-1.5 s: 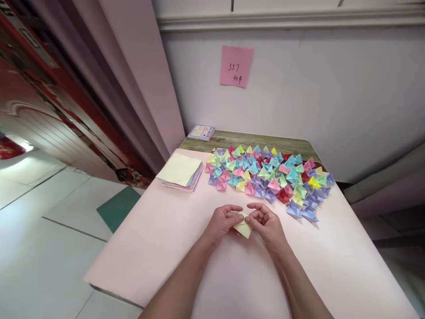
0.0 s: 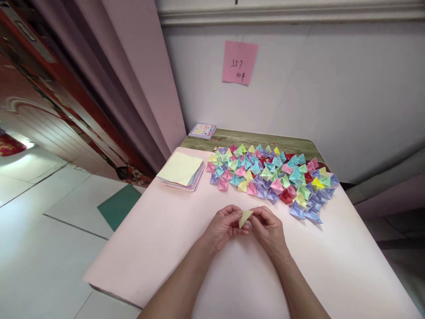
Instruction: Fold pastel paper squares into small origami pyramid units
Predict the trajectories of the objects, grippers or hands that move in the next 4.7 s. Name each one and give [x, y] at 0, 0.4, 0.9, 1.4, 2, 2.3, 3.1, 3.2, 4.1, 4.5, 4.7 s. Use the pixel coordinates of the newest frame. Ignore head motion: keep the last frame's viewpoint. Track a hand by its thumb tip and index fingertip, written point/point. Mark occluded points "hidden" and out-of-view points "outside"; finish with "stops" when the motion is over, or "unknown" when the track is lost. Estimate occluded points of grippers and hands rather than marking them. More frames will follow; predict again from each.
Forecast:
small pale yellow origami pyramid: [244, 218] [247, 212] [247, 215] [247, 217] [243, 223] [242, 227] [248, 211] [247, 211] [247, 216] [245, 212] [244, 215]
left hand: [244, 211]/[242, 215] [244, 211]/[242, 215] [249, 215]/[245, 205] [250, 218]/[248, 223] [247, 213]/[242, 220] [244, 211]/[240, 222] [245, 215]/[242, 213] [245, 215]/[242, 213] [248, 214]/[246, 221] [249, 217]/[243, 206] [250, 219]/[242, 208]
right hand: [250, 216]/[248, 215] [258, 210]/[248, 211] [250, 215]/[250, 218] [251, 215]/[250, 217] [248, 217]/[248, 221] [246, 219]/[248, 224] [253, 212]/[251, 215] [253, 212]/[251, 215] [251, 216]/[249, 212] [250, 216]/[251, 215] [248, 218]/[245, 214]

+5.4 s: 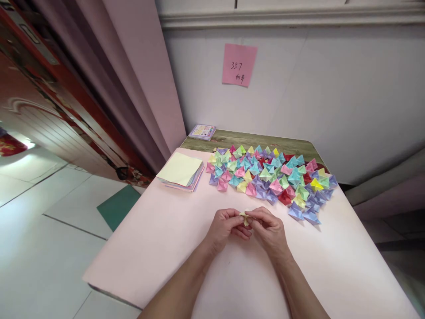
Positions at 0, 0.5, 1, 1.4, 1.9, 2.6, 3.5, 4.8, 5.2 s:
left hand: [248, 217]/[247, 222] [249, 219]/[248, 219] [251, 221]/[249, 220] [248, 217]/[240, 213] [248, 220]/[247, 222] [247, 215]/[241, 229] [228, 200]/[227, 215] [247, 221]/[248, 219] [247, 219]/[247, 220]
right hand: [250, 219]/[246, 214] [258, 224]/[245, 216] [250, 219]/[244, 210] [247, 216]/[242, 210] [251, 214]/[248, 217] [249, 216]/[253, 228] [274, 205]/[271, 225] [251, 217]/[249, 217] [251, 217]/[250, 219]

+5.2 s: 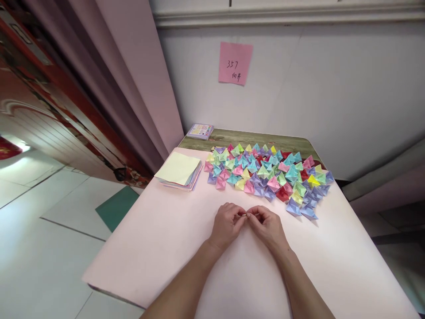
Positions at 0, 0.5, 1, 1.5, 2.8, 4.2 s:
small pale yellow origami pyramid: [245, 215] [243, 218] [244, 216] [243, 218] [241, 222] [236, 217]
left hand: [245, 216]/[245, 217] [237, 214]/[237, 216] [234, 217]/[242, 220] [237, 221]/[243, 219] [232, 219]/[241, 217] [231, 215]/[237, 215]

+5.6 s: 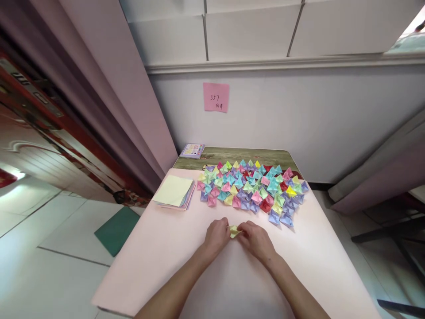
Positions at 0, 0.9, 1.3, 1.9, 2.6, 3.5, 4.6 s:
small pale yellow origami pyramid: [234, 231] [252, 174] [246, 169] [250, 173] stops
pale yellow paper square: [174, 190] [174, 190] [174, 190] [174, 190] [174, 191] [175, 192] [230, 237]
left hand: [226, 229]/[228, 230] [219, 232]/[221, 236] [217, 231]/[220, 235] [206, 223]/[208, 221] [176, 210]/[177, 203] [172, 202]/[171, 206] [219, 249]/[224, 242]
right hand: [241, 235]/[238, 234] [256, 182]/[254, 183] [252, 168]/[252, 169] [246, 238]/[246, 238] [247, 241]/[246, 240] [247, 241]/[247, 239] [252, 252]/[239, 237]

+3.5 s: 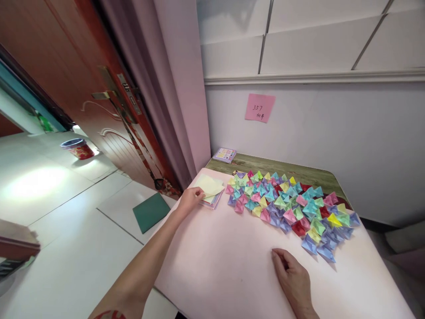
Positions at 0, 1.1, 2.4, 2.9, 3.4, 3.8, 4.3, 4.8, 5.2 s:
pale yellow paper square: [209, 187] [256, 246] [254, 236] [253, 236] [267, 221] [265, 227] [268, 225] [269, 222] [269, 229]
left hand: [207, 195]/[205, 199] [245, 253]/[250, 248] [244, 248]/[254, 247] [244, 249]/[253, 247] [262, 227]/[265, 234] [270, 230]/[267, 230] [271, 233]/[266, 240] [274, 233]/[272, 235] [278, 240]/[270, 231]
right hand: [275, 256]/[274, 254] [279, 270]/[266, 248] [263, 242]/[272, 246] [263, 243]/[269, 242] [272, 231]/[272, 229] [285, 238]/[283, 240] [292, 237]/[288, 242] [295, 239]/[291, 243] [289, 245]/[289, 236]

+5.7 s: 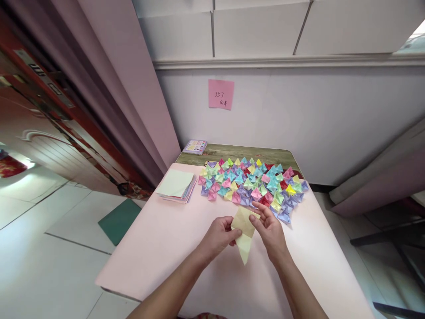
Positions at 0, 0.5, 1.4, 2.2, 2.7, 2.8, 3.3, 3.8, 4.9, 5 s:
left hand: [245, 232]/[245, 232] [244, 227]/[240, 216] [241, 222]/[243, 219] [238, 220]/[235, 223] [236, 221]/[235, 227] [236, 221]/[236, 228] [237, 221]/[235, 226] [239, 219]/[241, 225] [233, 218]/[235, 221] [234, 220]/[234, 220]
right hand: [251, 215]/[254, 202] [250, 224]/[250, 212] [258, 221]/[254, 220] [243, 222]/[244, 226] [244, 226]/[242, 227] [244, 226]/[243, 227] [247, 224]/[244, 224] [244, 230]/[243, 229] [244, 225]/[241, 218] [243, 220]/[243, 215]

